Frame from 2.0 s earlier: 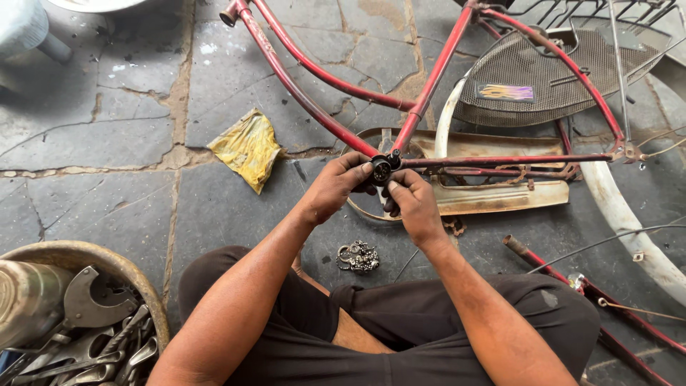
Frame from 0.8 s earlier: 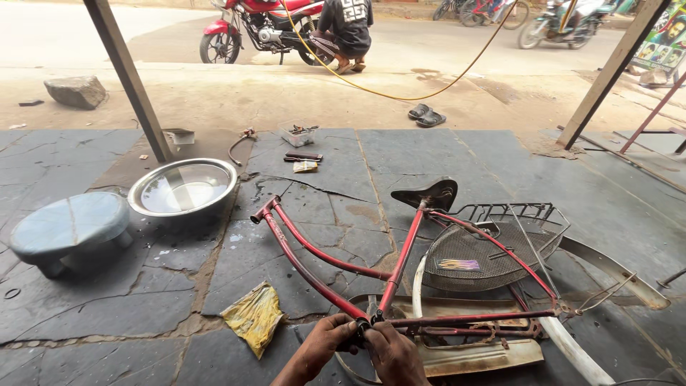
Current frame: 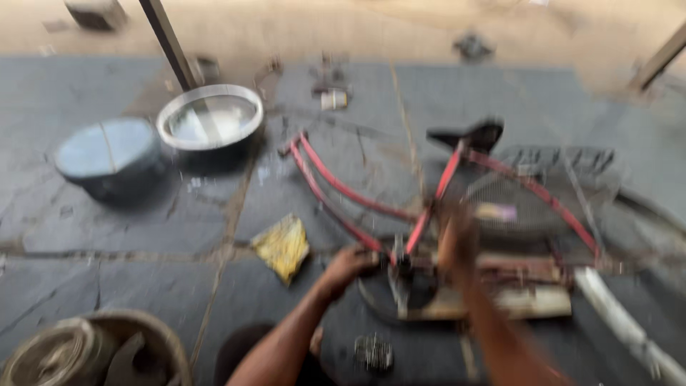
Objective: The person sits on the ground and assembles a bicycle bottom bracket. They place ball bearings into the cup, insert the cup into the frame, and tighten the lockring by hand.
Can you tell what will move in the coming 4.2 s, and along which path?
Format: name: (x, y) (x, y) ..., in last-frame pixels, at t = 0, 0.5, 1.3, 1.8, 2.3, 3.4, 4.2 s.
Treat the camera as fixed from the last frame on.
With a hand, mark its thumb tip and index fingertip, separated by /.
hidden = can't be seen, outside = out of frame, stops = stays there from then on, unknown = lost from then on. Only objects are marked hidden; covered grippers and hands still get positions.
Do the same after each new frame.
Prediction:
black bearing cup with ball bearings: (377, 259) (379, 256) (381, 264) (363, 251) (395, 277) (414, 293) (406, 294)
black lockring: (384, 260) (379, 256) (381, 264) (363, 251) (395, 277) (414, 293) hidden
left hand: (377, 257)/(383, 251) (374, 247)/(378, 250) (369, 249)/(384, 256) (355, 240)/(364, 245) (380, 268)/(390, 273) (402, 283)/(409, 283) (401, 280)/(405, 286)
right hand: (435, 206)/(433, 203) (545, 259)/(527, 257) (422, 312)/(423, 302) (430, 301)/(434, 295) (410, 298)/(411, 263) (414, 308)/(414, 282) (410, 304)/(409, 285)

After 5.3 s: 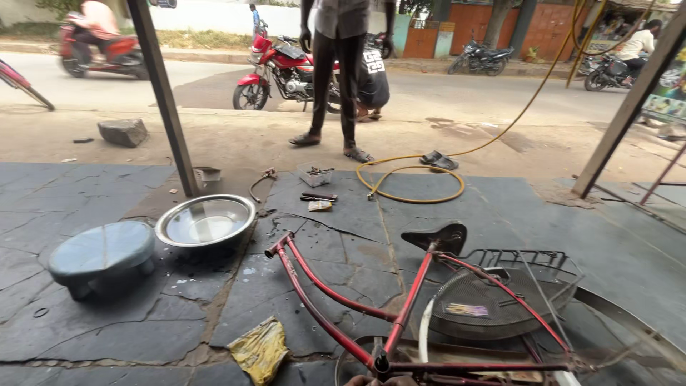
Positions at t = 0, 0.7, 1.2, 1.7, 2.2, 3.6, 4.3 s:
black bearing cup with ball bearings: hidden hidden outside (455, 381) (458, 380) (435, 364) (434, 368)
left hand: (389, 367)/(385, 371) (385, 376)/(386, 376) (361, 378)/outside outside outside outside outside
right hand: outside/(374, 369) outside/(379, 375) outside/(395, 378) (469, 367)/(461, 365) (473, 380)/(460, 368) (446, 367)/(440, 353) (441, 372)/(434, 356)

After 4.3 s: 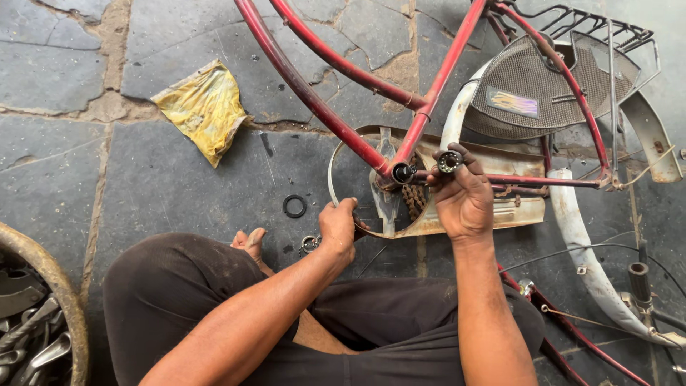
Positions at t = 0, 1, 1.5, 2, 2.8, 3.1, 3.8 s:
black bearing cup with ball bearings: (448, 162) (438, 196) (447, 186) (457, 176) (439, 177) (393, 194) (406, 194)
left hand: (352, 200)/(351, 205) (352, 197)/(351, 202) (352, 196)/(351, 201) (351, 196)/(350, 202) (356, 194)/(337, 191) (358, 194)/(358, 192) (360, 194)/(366, 208)
right hand: (458, 169)/(452, 147) (446, 173)/(436, 177) (490, 191)/(487, 196) (471, 166)/(457, 164) (454, 174)/(445, 151) (395, 199)/(398, 182) (419, 184)/(409, 181)

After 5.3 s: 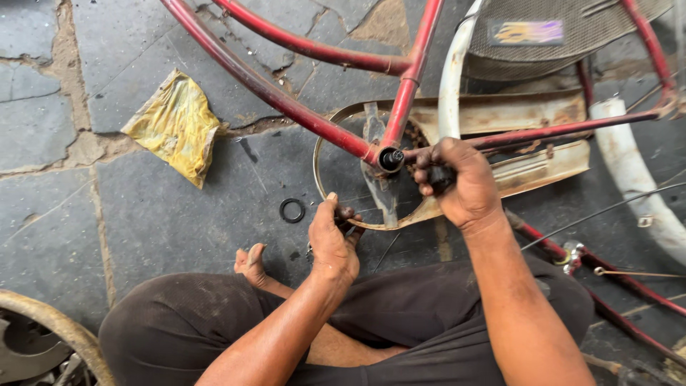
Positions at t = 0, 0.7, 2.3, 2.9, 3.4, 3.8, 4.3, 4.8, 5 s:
black bearing cup with ball bearings: (439, 176) hidden hidden hidden hidden hidden (481, 134) (437, 162) (416, 171)
black bottom bracket spindle: (393, 158) (460, 148) (479, 171) (436, 145) (421, 143) (410, 143) (396, 146) stops
left hand: (331, 197)/(340, 210) (335, 203)/(344, 211) (331, 214)/(354, 224) (340, 210)/(358, 221) (347, 205)/(364, 219) (349, 204)/(364, 219) (351, 198)/(364, 216) (343, 194)/(358, 213) (342, 194)/(356, 214)
right hand: (446, 141)/(431, 151) (478, 163)/(494, 155) (495, 202)/(509, 189) (451, 171)/(473, 157) (426, 166)/(449, 153) (403, 164)/(420, 147) (496, 133)/(485, 113) (459, 177)/(443, 122) (444, 179)/(412, 138)

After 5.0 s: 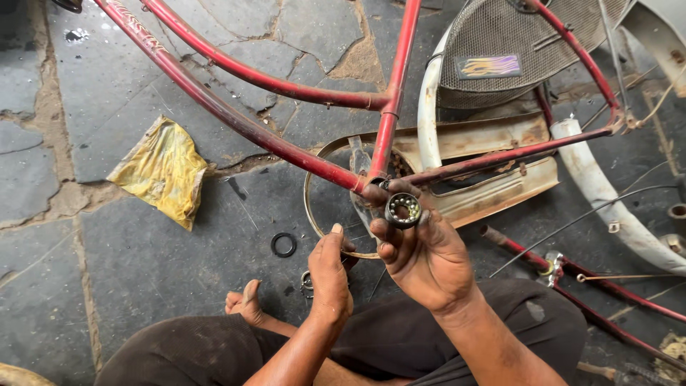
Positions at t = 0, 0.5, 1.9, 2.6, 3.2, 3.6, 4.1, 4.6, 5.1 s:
black bearing cup with ball bearings: (403, 209) (422, 177) (381, 186) stops
left hand: (333, 230)/(347, 247) (335, 228)/(349, 246) (341, 226)/(355, 239) (345, 222)/(359, 243) stops
right hand: (429, 215)/(397, 179) (422, 188)/(436, 151) (385, 202)/(399, 142) (389, 197)/(401, 141) (372, 197)/(390, 171) (372, 197)/(387, 171) (376, 204)/(387, 168) (375, 203)/(382, 171) (370, 194)/(390, 171)

